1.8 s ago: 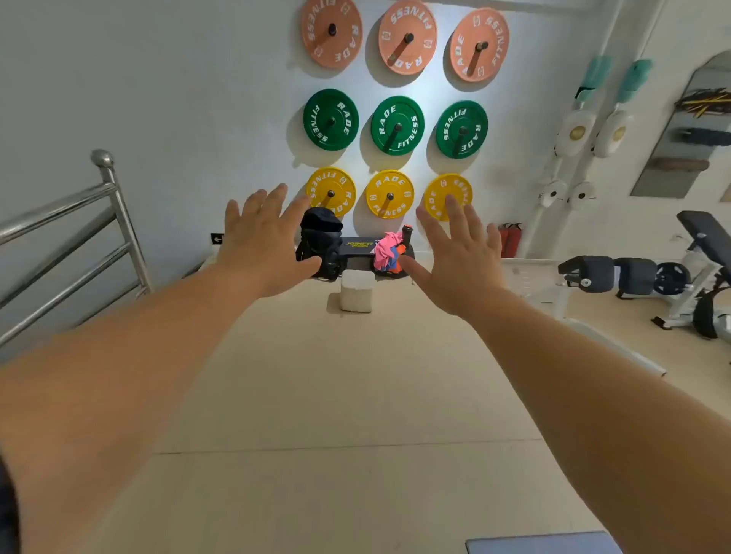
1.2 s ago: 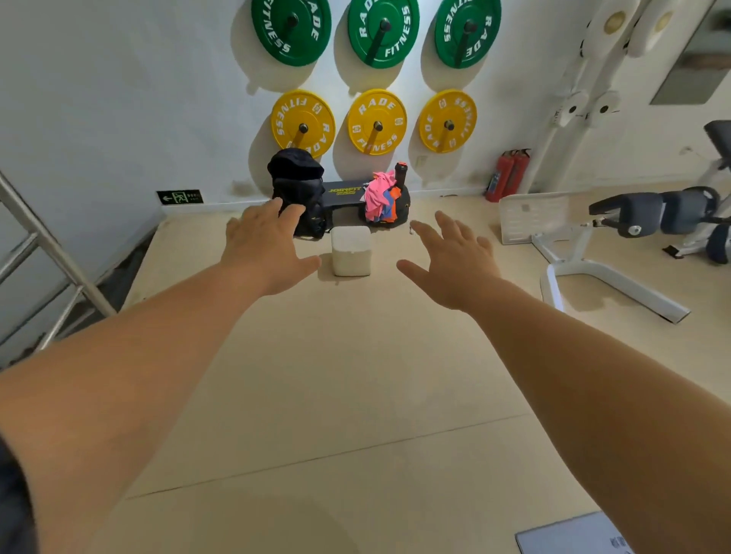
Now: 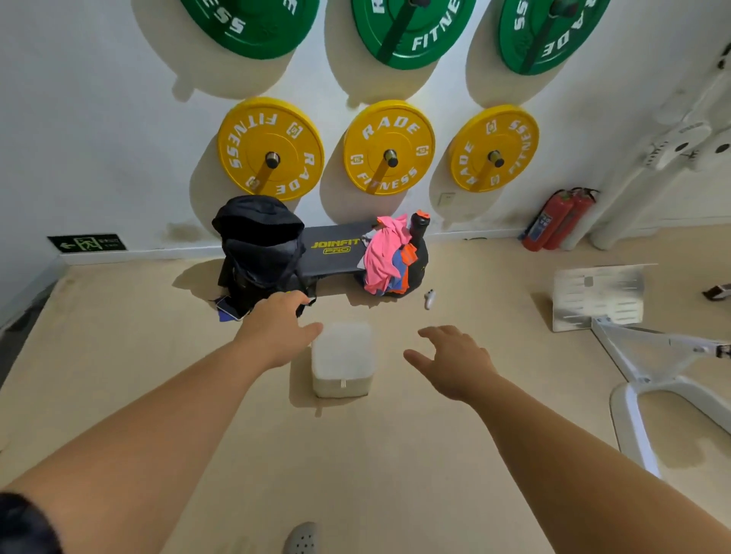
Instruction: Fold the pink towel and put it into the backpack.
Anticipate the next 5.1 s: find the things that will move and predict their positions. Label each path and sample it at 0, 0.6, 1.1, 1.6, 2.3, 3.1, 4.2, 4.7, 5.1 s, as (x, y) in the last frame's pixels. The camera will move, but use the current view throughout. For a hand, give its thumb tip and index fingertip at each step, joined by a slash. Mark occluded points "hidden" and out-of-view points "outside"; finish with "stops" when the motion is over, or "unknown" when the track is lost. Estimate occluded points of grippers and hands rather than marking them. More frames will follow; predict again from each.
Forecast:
pink towel: (383, 254) (383, 254) (383, 254) (383, 254) (384, 254) (384, 252) (355, 246) (350, 251) (356, 244)
left hand: (322, 323)/(307, 299) (364, 207)/(356, 204) (357, 196)/(353, 195) (367, 241)/(363, 243) (370, 243)/(367, 243) (382, 248)/(381, 247) (345, 218)/(340, 219) (321, 222)/(320, 229) (328, 224)/(328, 230)
right hand: (406, 349)/(421, 331) (407, 218)/(414, 221) (380, 204)/(388, 207) (373, 238)/(377, 240) (385, 248)/(380, 239) (379, 234)/(381, 232) (370, 232)/(378, 228) (392, 249)/(397, 249) (398, 225)/(397, 226)

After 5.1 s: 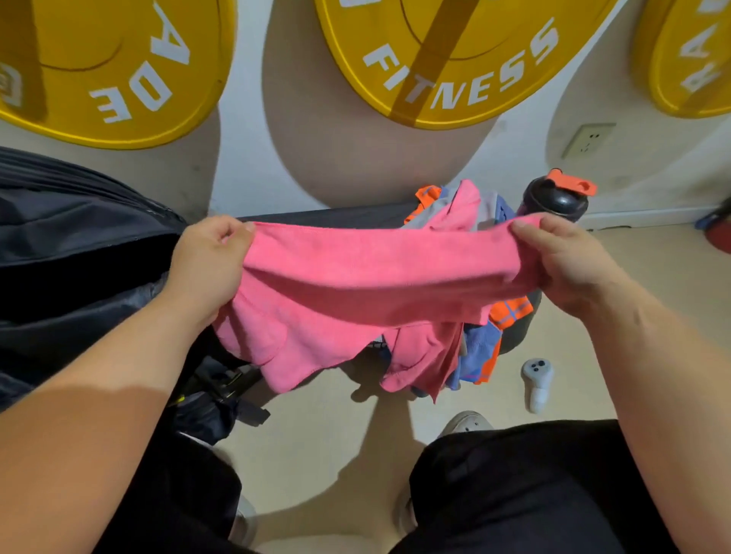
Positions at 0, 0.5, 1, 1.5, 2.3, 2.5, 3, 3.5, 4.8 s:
pink towel: (360, 286) (356, 300) (347, 258) (359, 260) (353, 265) (356, 264) (366, 266) (385, 260) (369, 262)
left hand: (254, 230)/(255, 249) (266, 232)/(265, 250) (260, 196)/(260, 208) (362, 257)/(352, 234) (319, 300)/(311, 276) (264, 296)/(260, 267) (248, 280)/(240, 278) (309, 249)/(305, 249) (258, 301)/(260, 285)
right hand: (510, 229)/(505, 232) (461, 219)/(460, 225) (435, 180)/(436, 188) (408, 243)/(415, 222) (379, 263)/(391, 229) (324, 272)/(326, 244) (321, 290)/(324, 261) (317, 251)/(305, 230) (321, 243)/(302, 222)

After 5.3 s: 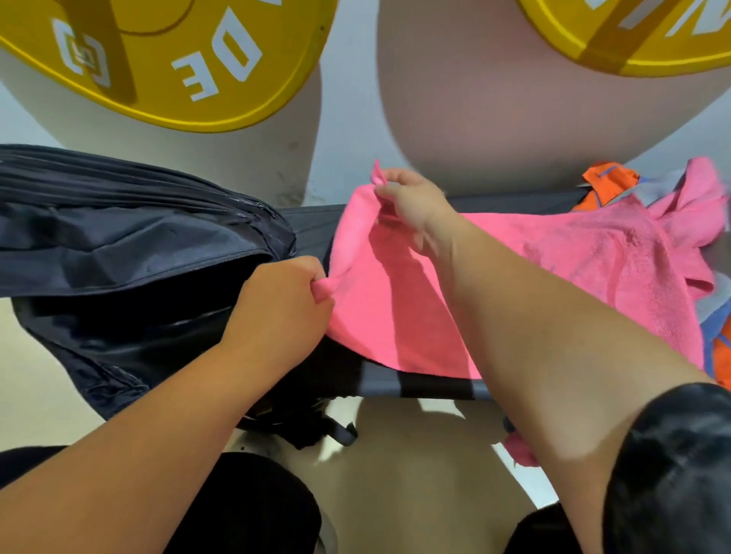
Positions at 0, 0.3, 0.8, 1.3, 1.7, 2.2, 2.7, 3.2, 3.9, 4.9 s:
pink towel: (503, 291) (507, 291) (517, 292) (526, 291) (524, 296) (535, 295) (490, 295) (443, 303) (441, 301) (464, 302)
left hand: (321, 292)/(314, 299) (325, 322)/(317, 322) (477, 348)/(481, 341) (503, 355)/(512, 347) (512, 336)/(496, 345) (412, 340)/(389, 348) (356, 340)/(355, 343) (407, 345)/(391, 339) (438, 375)/(440, 374) (555, 373)/(552, 375)
right hand: (374, 192)/(374, 184) (363, 213)/(353, 204) (495, 218)/(493, 198) (507, 237)/(490, 217) (509, 240)/(517, 244) (413, 282)/(410, 257) (363, 270)/(372, 233) (409, 258)/(415, 224) (449, 281)/(454, 255) (547, 289)/(546, 271)

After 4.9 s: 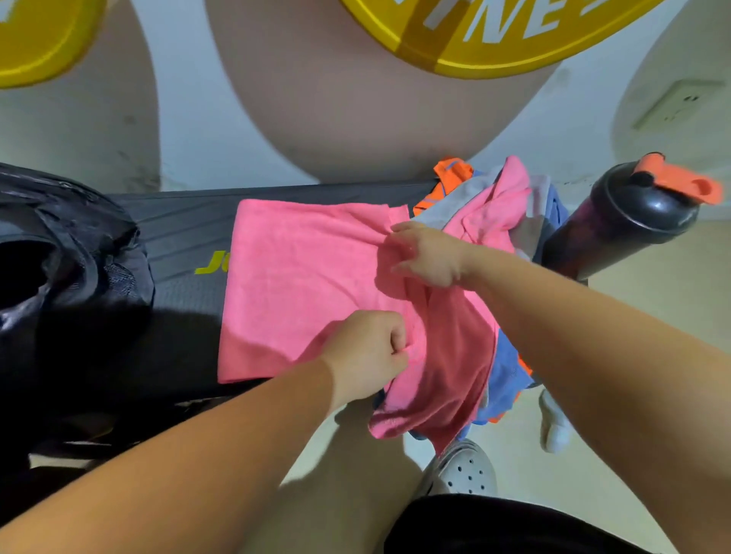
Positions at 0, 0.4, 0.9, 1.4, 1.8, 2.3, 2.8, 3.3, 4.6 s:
pink towel: (320, 288) (324, 289) (329, 291) (337, 290) (334, 295) (336, 299) (339, 303) (338, 299) (317, 305)
left hand: (398, 349)/(393, 351) (404, 356)/(406, 351) (408, 359)/(401, 361) (338, 278)/(321, 240) (319, 265)/(281, 216) (302, 238)/(278, 203) (289, 213)/(280, 203) (275, 208)/(271, 204) (226, 337)/(232, 341)
right hand: (397, 271)/(400, 256) (398, 258)/(383, 250) (425, 242)/(417, 239) (359, 265)/(378, 223) (349, 256)/(366, 212) (368, 228)/(371, 209) (385, 212)/(384, 209) (388, 199)/(386, 192) (409, 324)/(397, 316)

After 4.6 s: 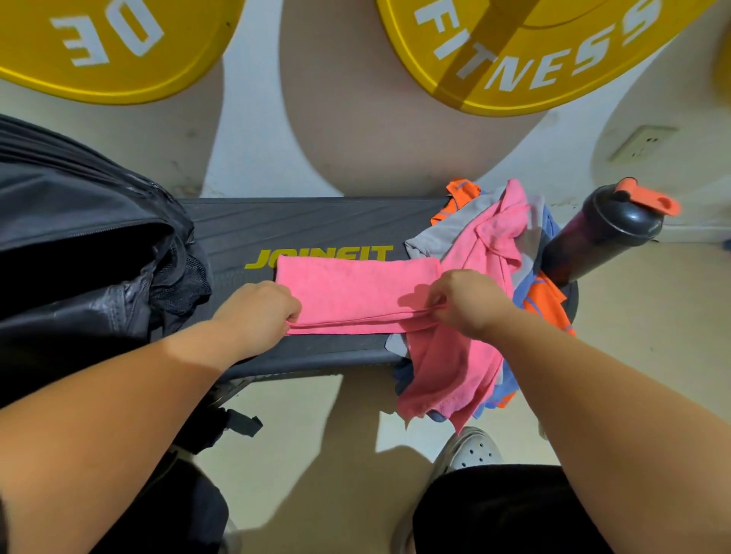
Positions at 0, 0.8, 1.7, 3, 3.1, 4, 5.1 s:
pink towel: (360, 295) (352, 298) (349, 298) (377, 286) (376, 287) (373, 289) (329, 296)
left hand: (279, 321)/(284, 325) (328, 299)/(311, 259) (305, 298)/(293, 266) (405, 303)/(401, 246) (413, 302)/(404, 258) (390, 313)/(362, 266) (318, 276)/(315, 255)
right hand: (438, 311)/(426, 305) (363, 296)/(378, 259) (330, 295)/(358, 257) (443, 297)/(420, 284) (444, 300)/(421, 287) (389, 286)/(387, 257) (354, 310)/(362, 311)

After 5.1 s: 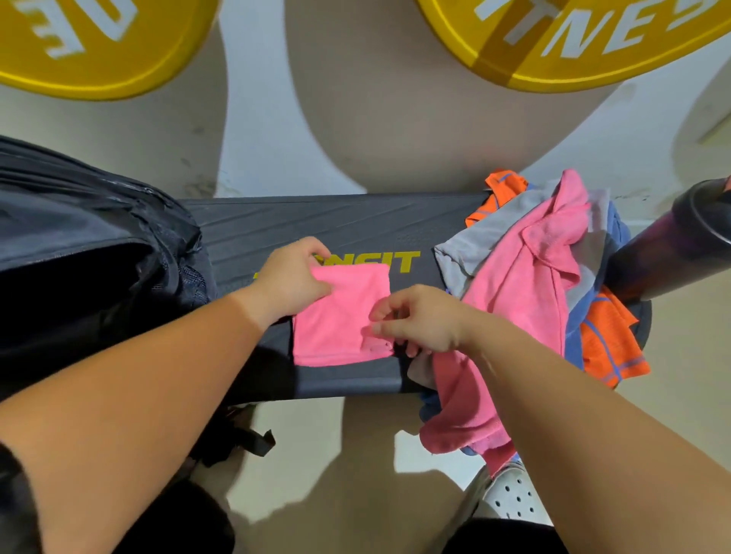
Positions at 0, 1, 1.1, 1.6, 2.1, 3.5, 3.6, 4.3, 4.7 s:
pink towel: (343, 313) (352, 301) (353, 305) (355, 315) (352, 314) outside outside outside outside
black backpack: (91, 274) (91, 274) (91, 274) (91, 274) (91, 274) (91, 274) (91, 274) outside (38, 253)
left hand: (331, 289)/(328, 264) (339, 290)/(334, 274) (346, 288)/(338, 285) (347, 321)/(346, 280) (344, 322)/(339, 276) outside outside outside outside
right hand: (370, 332)/(380, 333) (375, 289)/(373, 266) (368, 302)/(372, 273) (379, 307)/(380, 284) (365, 311)/(368, 272) (53, 284)/outside outside outside outside

